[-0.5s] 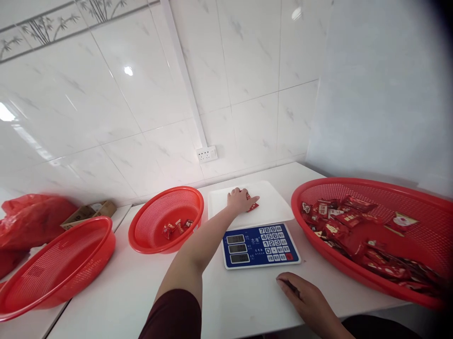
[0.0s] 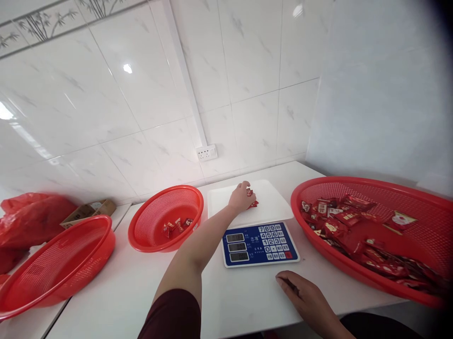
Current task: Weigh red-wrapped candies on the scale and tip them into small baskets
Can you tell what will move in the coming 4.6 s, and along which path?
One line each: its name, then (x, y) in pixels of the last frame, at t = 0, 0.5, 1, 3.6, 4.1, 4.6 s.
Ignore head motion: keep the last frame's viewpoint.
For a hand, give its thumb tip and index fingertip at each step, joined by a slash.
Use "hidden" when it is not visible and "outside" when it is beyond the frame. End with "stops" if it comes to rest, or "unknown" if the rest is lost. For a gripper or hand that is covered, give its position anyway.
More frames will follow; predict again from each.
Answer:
bunch of red-wrapped candies: (252, 197) (211, 209) (172, 221) stops
red-wrapped candy with white label: hidden (237, 206) (238, 205) (174, 212) stops
left hand: (254, 194)/(250, 187) (199, 191)/(198, 187) (234, 210)/(242, 203) (207, 221)/(212, 217) (209, 223)/(214, 218) (211, 218)/(216, 215)

